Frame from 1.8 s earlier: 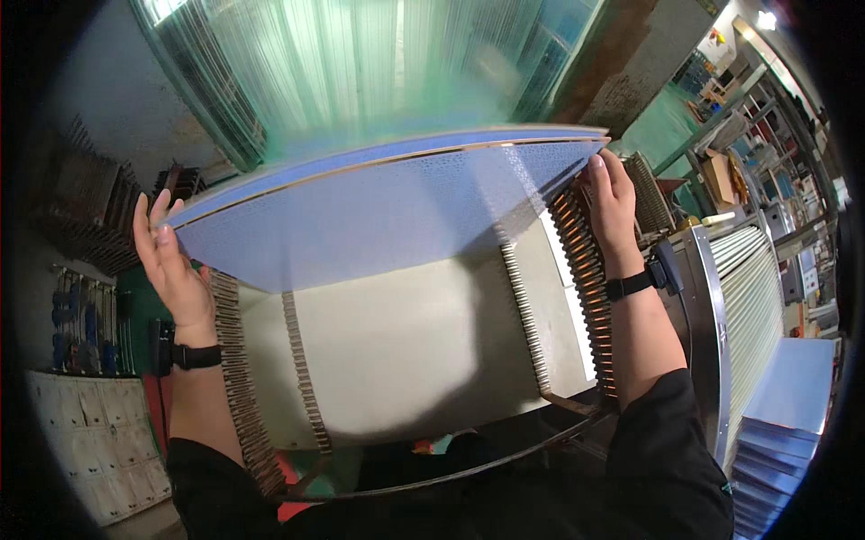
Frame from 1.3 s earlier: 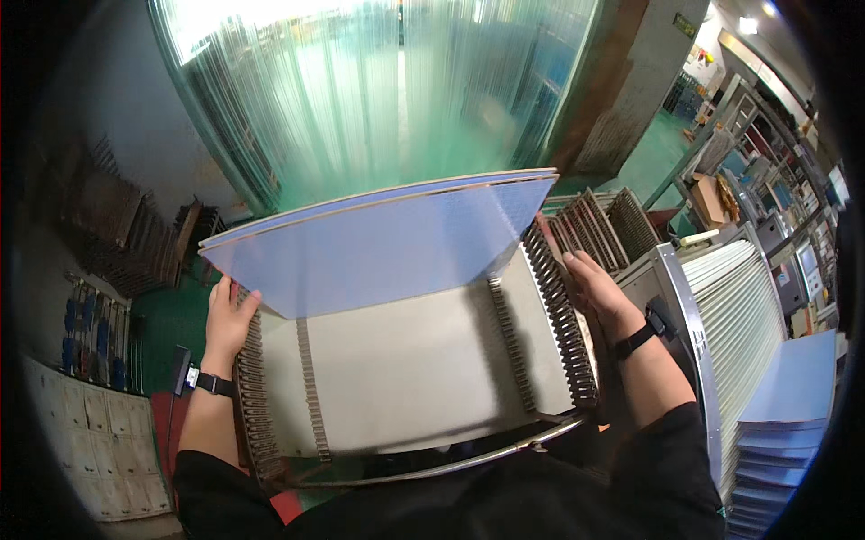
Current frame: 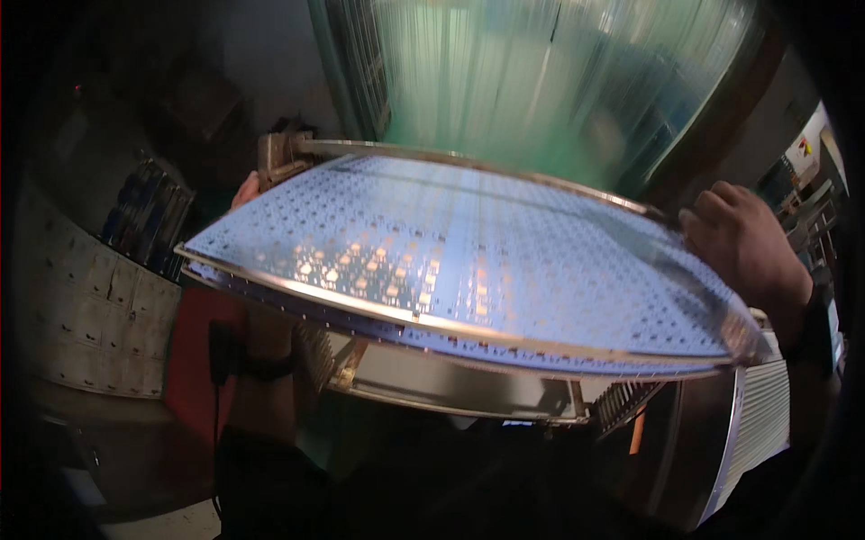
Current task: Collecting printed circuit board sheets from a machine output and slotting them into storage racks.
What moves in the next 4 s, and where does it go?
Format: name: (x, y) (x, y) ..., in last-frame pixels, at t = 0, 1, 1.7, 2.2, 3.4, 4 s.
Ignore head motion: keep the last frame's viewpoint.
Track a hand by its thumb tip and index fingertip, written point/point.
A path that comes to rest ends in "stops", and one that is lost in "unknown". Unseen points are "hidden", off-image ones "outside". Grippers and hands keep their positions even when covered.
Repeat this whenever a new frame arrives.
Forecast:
slotted metal rack: (466, 317) (512, 337) (501, 299) (522, 282) (501, 327) (516, 337)
pair of blue circuit boards: (459, 256) (518, 268) (501, 279) (535, 274) (506, 265) (524, 265)
left hand: (273, 204)/(258, 158) (270, 241)/(256, 210) (254, 258)/(241, 230) (253, 254)/(244, 222) (231, 215)/(248, 177) (214, 223)/(244, 183)
right hand: (701, 239)/(693, 221) (690, 219)/(680, 210) (756, 284)/(764, 261) (704, 343)/(722, 320) (719, 337)/(726, 328) (731, 333)/(740, 309)

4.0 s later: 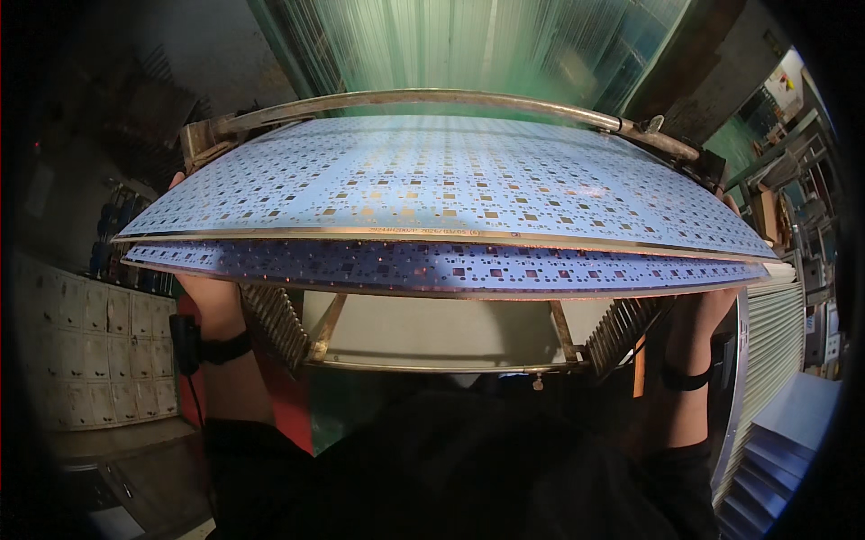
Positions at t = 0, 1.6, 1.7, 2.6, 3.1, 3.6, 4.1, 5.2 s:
slotted metal rack: (446, 270) (493, 268) (493, 269) (456, 258) (433, 255) (438, 257) (436, 246) (546, 287)
pair of blue circuit boards: (439, 189) (475, 194) (476, 195) (447, 196) (439, 200) (442, 204) (439, 223) (465, 144)
left hand: (162, 223)/(184, 181) (200, 235)/(182, 212) (200, 237)/(182, 214) (165, 218)/(171, 186) (200, 143)/(223, 126) (209, 140)/(232, 124) (208, 138)/(231, 125) (280, 212)/(279, 206)
right hand: (722, 249)/(729, 222) (714, 252)/(719, 224) (716, 252)/(720, 218) (700, 274)/(707, 255) (698, 272)/(702, 257) (700, 277)/(706, 264) (699, 284)/(704, 271) (636, 274)/(638, 261)

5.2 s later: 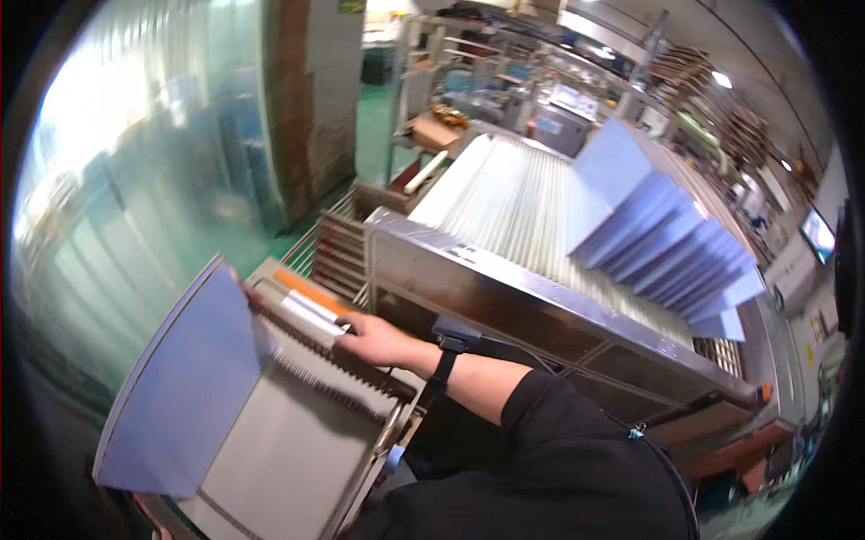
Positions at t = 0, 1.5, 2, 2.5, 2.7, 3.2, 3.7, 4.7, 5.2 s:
slotted metal rack: (284, 432) (278, 459) (292, 465) stops
pair of blue circuit boards: (182, 385) (209, 422) stops
bunch of three blue circuit boards: (622, 196) (602, 181) (522, 191) (291, 242) (155, 398) (141, 405) (166, 402) (173, 423) (186, 400)
left hand: (161, 527)/(160, 523) (349, 518)/(336, 524) (337, 529)/(318, 516) unknown
right hand: (339, 339)/(338, 323) (619, 148)/(624, 146) unknown

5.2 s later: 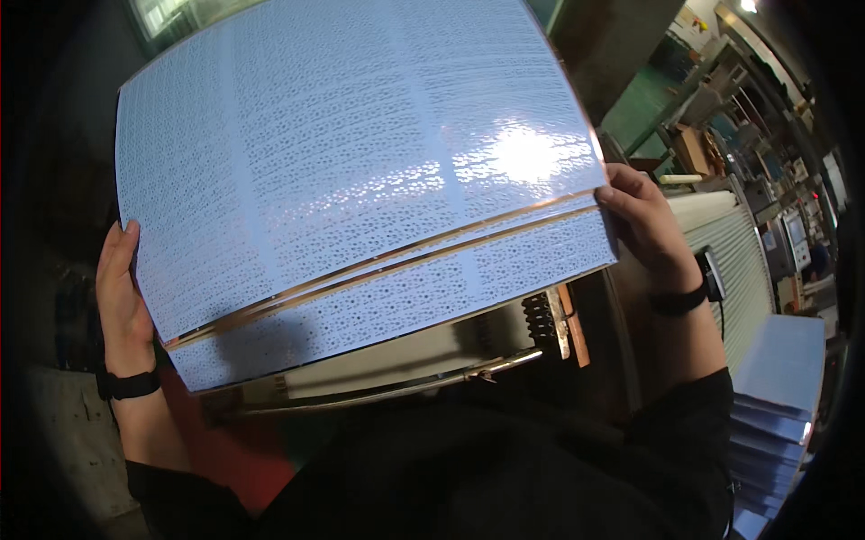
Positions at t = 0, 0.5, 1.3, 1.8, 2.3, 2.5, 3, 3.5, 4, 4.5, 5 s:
bunch of three blue circuit boards: (358, 175) (280, 66) (287, 94) (314, 97) (286, 121) (311, 107) (281, 125) (335, 179) (318, 179) (327, 178) (336, 178)
left hand: (127, 225)/(142, 208) (54, 145)/(70, 128) (131, 185)/(133, 179) (124, 186)/(129, 176) (142, 189)/(142, 184) (135, 193)/(136, 187) (147, 194)/(143, 186) (159, 208)/(145, 193) (188, 220)/(174, 205) (171, 225)/(171, 222) (167, 230)/(167, 233)
right hand: (604, 189)/(588, 175) (700, 58)/(685, 36) (511, 109)/(512, 101) (498, 123)/(504, 123) (517, 139)/(520, 133) (496, 138)/(503, 133) (530, 145)/(533, 132) (502, 157)/(511, 138) (505, 165)/(510, 137) (513, 163)/(513, 145) (506, 164)/(508, 147)

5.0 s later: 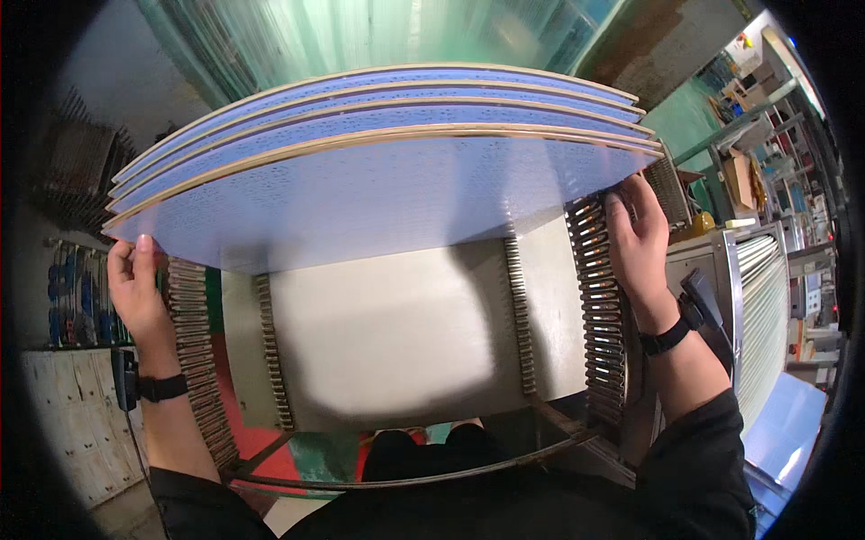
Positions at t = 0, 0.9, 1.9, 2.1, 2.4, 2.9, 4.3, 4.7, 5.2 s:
bunch of three blue circuit boards: (385, 189) (362, 179) (358, 191) (387, 188) (402, 189) (367, 193) (328, 192) (392, 186) (462, 219)
left hand: (136, 242)/(139, 242) (169, 268)/(137, 248) (235, 275)/(221, 240) (236, 270)/(222, 237) (229, 270)/(224, 239) (141, 255)/(104, 234) (152, 244)/(142, 211) (149, 229)/(138, 213) (169, 207)/(148, 182)
right hand: (617, 199)/(621, 173) (621, 197)/(633, 155) (612, 203)/(622, 169) (603, 203)/(616, 169) (601, 203)/(616, 166) (605, 210)/(621, 168) (614, 218)/(630, 160) (591, 200)/(611, 157) (761, 442)/(761, 464)

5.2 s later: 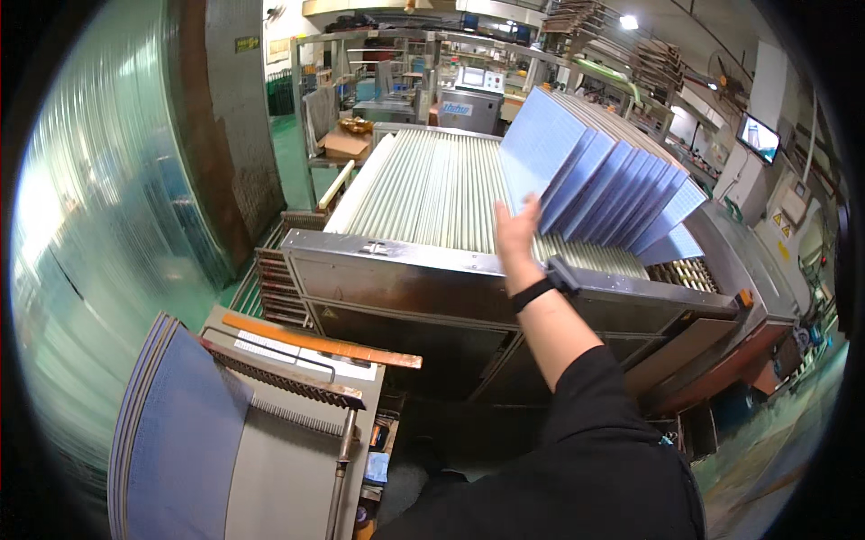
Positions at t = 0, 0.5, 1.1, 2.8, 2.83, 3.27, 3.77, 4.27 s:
bunch of four blue circuit boards: (551, 162) (541, 161) (538, 149) (428, 309) (428, 310) (428, 317) stops
right hand: (494, 203)/(529, 193) (560, 148)/(598, 156) (568, 124)/(569, 133) (567, 288)/(559, 275) stops

